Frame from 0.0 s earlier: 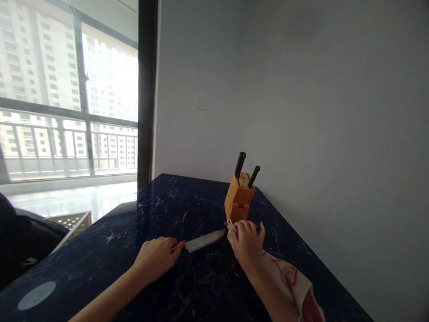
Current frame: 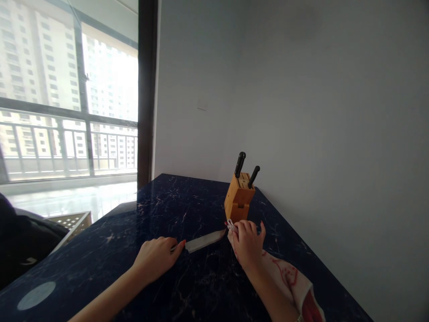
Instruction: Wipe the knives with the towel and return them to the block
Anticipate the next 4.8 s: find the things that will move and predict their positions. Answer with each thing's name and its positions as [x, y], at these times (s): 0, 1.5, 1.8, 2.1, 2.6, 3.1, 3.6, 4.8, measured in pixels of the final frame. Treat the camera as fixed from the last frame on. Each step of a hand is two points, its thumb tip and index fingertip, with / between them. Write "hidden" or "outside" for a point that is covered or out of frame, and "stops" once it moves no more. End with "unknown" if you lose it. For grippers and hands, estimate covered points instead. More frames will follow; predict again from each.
kitchen knife with black and silver handle: [196, 244] [193, 225] [194, 227] [194, 238] [197, 245] [201, 251] [201, 252] [196, 254]
white towel with red pattern: [285, 279] [286, 278] [283, 277] [284, 276] [278, 275] [266, 274] [268, 276] [258, 268]
left hand: [184, 239]/[175, 253] [180, 234]/[175, 242] [182, 237]/[177, 244] [184, 245]/[178, 246] [187, 256]/[184, 255] [192, 263]/[189, 261] stops
right hand: [237, 227]/[234, 227] [234, 230]/[231, 229] [231, 231]/[228, 229] [233, 231]/[231, 232] [226, 238]/[222, 236] [213, 246]/[209, 243] [216, 247]/[211, 241] [207, 254]/[201, 251]

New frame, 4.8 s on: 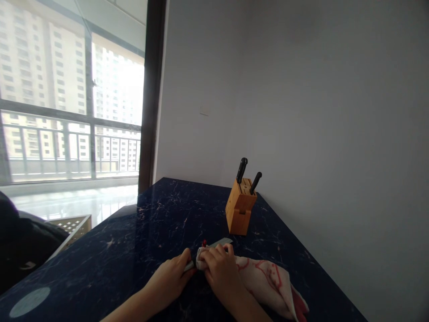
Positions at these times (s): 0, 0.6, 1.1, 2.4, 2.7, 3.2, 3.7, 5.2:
kitchen knife with black and silver handle: [196, 262] [201, 257] [202, 255] [199, 251] [195, 227] [179, 231] [173, 243] [183, 256]
white towel with red pattern: [260, 278] [267, 278] [272, 279] [260, 274] [273, 276] [270, 275] [270, 275] [259, 277]
left hand: [192, 268]/[191, 267] [192, 268]/[191, 265] [193, 267]/[191, 265] [192, 263]/[191, 261] [187, 239]/[190, 254] [193, 244]/[200, 242] [185, 235]/[177, 257] [196, 253]/[189, 273]
right hand: [208, 262]/[201, 259] [215, 255]/[209, 250] [221, 248]/[215, 246] [212, 254]/[205, 251] [225, 247]/[220, 241] [200, 263]/[202, 258] [212, 251]/[210, 248] [212, 261]/[206, 254]

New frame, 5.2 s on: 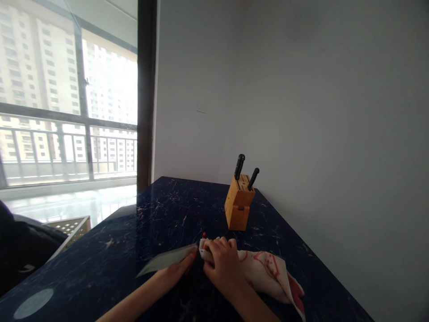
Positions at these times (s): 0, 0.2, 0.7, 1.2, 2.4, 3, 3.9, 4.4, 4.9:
kitchen knife with black and silver handle: [182, 253] [182, 253] [182, 250] [174, 244] [183, 235] [186, 243] [185, 244] [172, 235] [226, 234]
white towel with red pattern: [258, 271] [266, 272] [272, 273] [273, 273] [277, 274] [253, 266] [263, 268] [268, 268] [268, 275]
left hand: [195, 250]/[189, 269] [194, 250]/[190, 268] [192, 248]/[183, 270] [186, 240]/[179, 260] [188, 235]/[191, 242] [196, 245]/[202, 256] [192, 241]/[197, 252] [183, 233]/[188, 240] [186, 238]/[201, 249]
right hand: [211, 256]/[206, 250] [216, 253]/[210, 246] [223, 248]/[216, 243] [207, 254]/[207, 238] [222, 241]/[222, 235] [212, 255]/[204, 247] [221, 253]/[214, 248] [221, 253]/[216, 247] [227, 234]/[224, 233]

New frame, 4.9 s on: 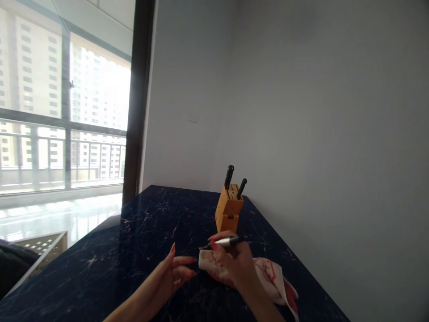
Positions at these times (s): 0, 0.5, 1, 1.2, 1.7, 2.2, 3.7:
kitchen knife with black and silver handle: [215, 243] [276, 180] [253, 180] [246, 182] [245, 188] [231, 188] [148, 179]
wooden knife block with black-handled knives: [229, 212] [229, 212] [229, 212] [229, 212] [228, 212] [215, 211] [140, 206]
left hand: [177, 250]/[191, 259] [180, 252]/[193, 271] [182, 251]/[195, 273] [182, 252]/[194, 271] [187, 255]/[197, 280] [192, 270]/[202, 294] outside
right hand: [217, 243]/[214, 242] [281, 170]/[282, 184] [253, 169]/[258, 176] [246, 172]/[247, 182] [225, 221]/[238, 205] [208, 223]/[228, 207] unknown

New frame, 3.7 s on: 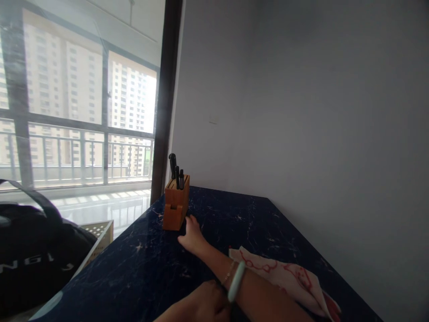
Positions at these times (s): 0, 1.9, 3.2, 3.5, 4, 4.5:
kitchen knife with black and silver handle: [182, 179] [182, 179] [279, 192] stops
white towel with red pattern: [280, 280] [280, 280] [284, 275] [283, 276] [285, 277] [296, 282]
wooden knife block with black-handled knives: [176, 203] [179, 202] [261, 214] stops
left hand: [234, 321]/[235, 321] [185, 214]/[170, 202] [253, 234]/[250, 228] [237, 248]/[234, 247] [234, 254]/[233, 248] [236, 251]/[239, 248]

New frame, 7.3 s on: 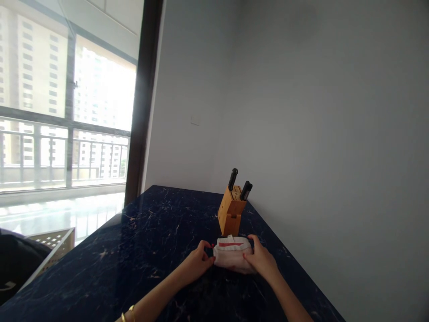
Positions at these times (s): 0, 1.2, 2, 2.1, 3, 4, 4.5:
kitchen knife with black and silver handle: [247, 191] [247, 191] [247, 191] [247, 191] [247, 191] [211, 188] [192, 186]
white towel with red pattern: [234, 254] [235, 244] stops
wooden knife block with black-handled knives: [231, 213] [231, 213] [231, 213] [231, 213] [231, 213] [197, 212] [180, 212]
left hand: [213, 258]/[211, 249] [189, 286]/[204, 266] [191, 288]/[205, 269] [191, 289]/[204, 268] [191, 284]/[209, 265] [184, 250]/[189, 234] [169, 235]/[162, 222]
right hand: [248, 253]/[248, 238] [197, 285]/[185, 263] [197, 283]/[185, 264] [197, 282]/[185, 264] [230, 235]/[232, 218] unknown

